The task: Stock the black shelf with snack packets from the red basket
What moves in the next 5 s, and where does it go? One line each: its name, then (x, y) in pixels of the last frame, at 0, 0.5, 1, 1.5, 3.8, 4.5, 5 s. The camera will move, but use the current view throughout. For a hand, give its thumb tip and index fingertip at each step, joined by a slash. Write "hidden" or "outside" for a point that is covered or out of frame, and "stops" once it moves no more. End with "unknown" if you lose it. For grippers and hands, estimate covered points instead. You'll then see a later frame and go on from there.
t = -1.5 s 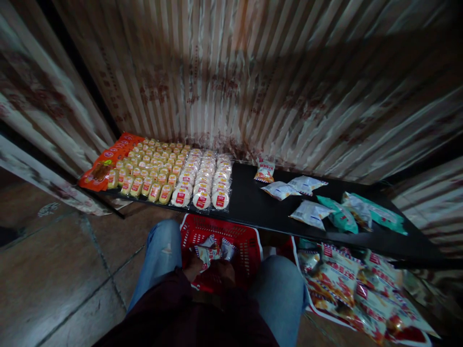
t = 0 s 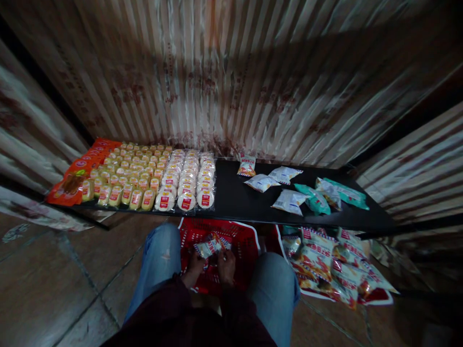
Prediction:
white and orange snack packet with striped edges: (210, 247) (214, 238) (217, 244) (223, 251) (217, 251) (219, 242) (214, 243)
left hand: (204, 260)/(204, 253) (209, 254)/(208, 248) (217, 257)/(214, 252) (213, 246)/(210, 240) (212, 240)/(209, 239) (218, 246)/(214, 242) (216, 245)/(213, 243)

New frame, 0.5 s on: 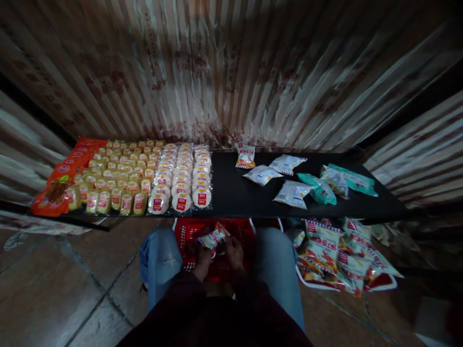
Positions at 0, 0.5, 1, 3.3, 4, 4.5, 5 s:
white and orange snack packet with striped edges: (214, 237) (217, 243) (223, 251) (217, 252) (219, 242) (214, 244) (212, 252)
left hand: (210, 253)/(209, 246) (217, 257)/(214, 251) (213, 247)/(210, 240) (212, 242)/(209, 240) (218, 248)/(214, 243) (215, 247)/(213, 243) (213, 250)/(216, 248)
right hand: (227, 238)/(224, 243) (231, 242)/(230, 240) (233, 243)/(234, 240) (228, 253)/(224, 252) (227, 253)/(226, 248) (221, 258)/(220, 251) (223, 254)/(221, 247)

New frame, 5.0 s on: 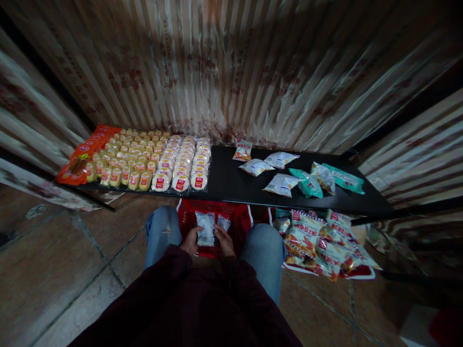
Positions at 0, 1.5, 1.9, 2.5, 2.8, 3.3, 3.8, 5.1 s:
white and orange snack packet with striped edges: (205, 228) (213, 228) (214, 229) (220, 219) (222, 213) (222, 208) (225, 201) (225, 172)
left hand: (206, 227)/(210, 227) (210, 233)/(209, 220) (209, 229)/(207, 217) (213, 220)/(210, 208) (215, 211)/(213, 204) (217, 186)/(215, 193) (221, 179)/(217, 186) (217, 178)/(217, 178)
right hand: (215, 230)/(214, 226) (213, 233)/(215, 222) (219, 232)/(217, 225) (227, 224)/(227, 216) (230, 218)/(229, 211) (230, 212)/(229, 205) (239, 190)/(236, 189) (235, 162)/(235, 166)

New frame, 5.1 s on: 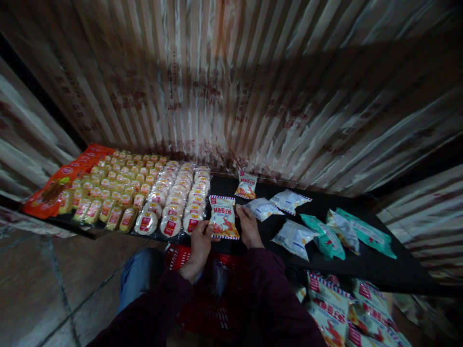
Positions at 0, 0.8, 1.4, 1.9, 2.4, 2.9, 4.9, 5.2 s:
white and orange snack packet with striped edges: (224, 217) (227, 205) (228, 196) (225, 185) (223, 179) stops
left hand: (213, 225)/(213, 223) (219, 226)/(216, 210) (222, 219)/(219, 203) (223, 206)/(218, 193) (223, 196)/(222, 186) (221, 196)/(221, 186) (239, 216)/(239, 203) (240, 216)/(240, 203)
right hand: (237, 206)/(235, 208) (235, 211)/(235, 206) (235, 203)/(235, 197) (231, 192)/(231, 188) (229, 185)/(229, 183) (228, 185)/(230, 182) unknown

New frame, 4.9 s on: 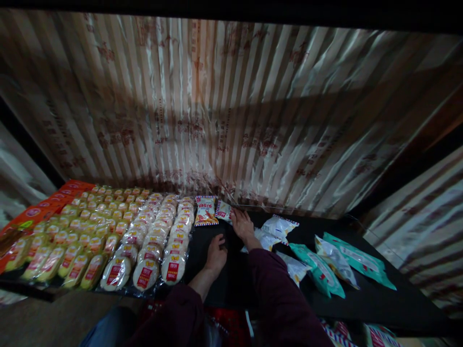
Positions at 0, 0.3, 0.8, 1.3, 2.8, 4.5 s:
white and orange snack packet with striped edges: hidden (231, 218) (224, 234) (221, 264) (210, 305) (206, 312)
left hand: (224, 251)/(223, 235) (225, 251)/(224, 235) (226, 256)/(223, 240) (217, 282)/(216, 264) (198, 313)/(198, 294) (207, 321)/(209, 309)

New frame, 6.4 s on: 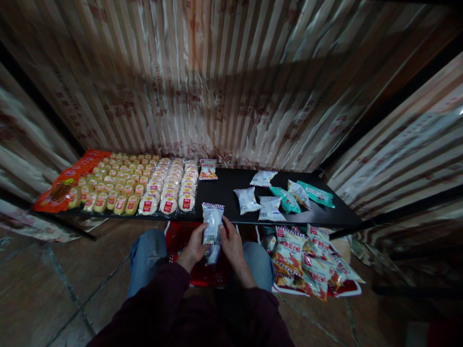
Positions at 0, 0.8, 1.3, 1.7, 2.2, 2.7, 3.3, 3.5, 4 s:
white and orange snack packet with striped edges: (212, 223) (222, 224) (222, 222) (221, 219) (218, 215) (214, 209) (214, 199) (213, 196) (212, 191)

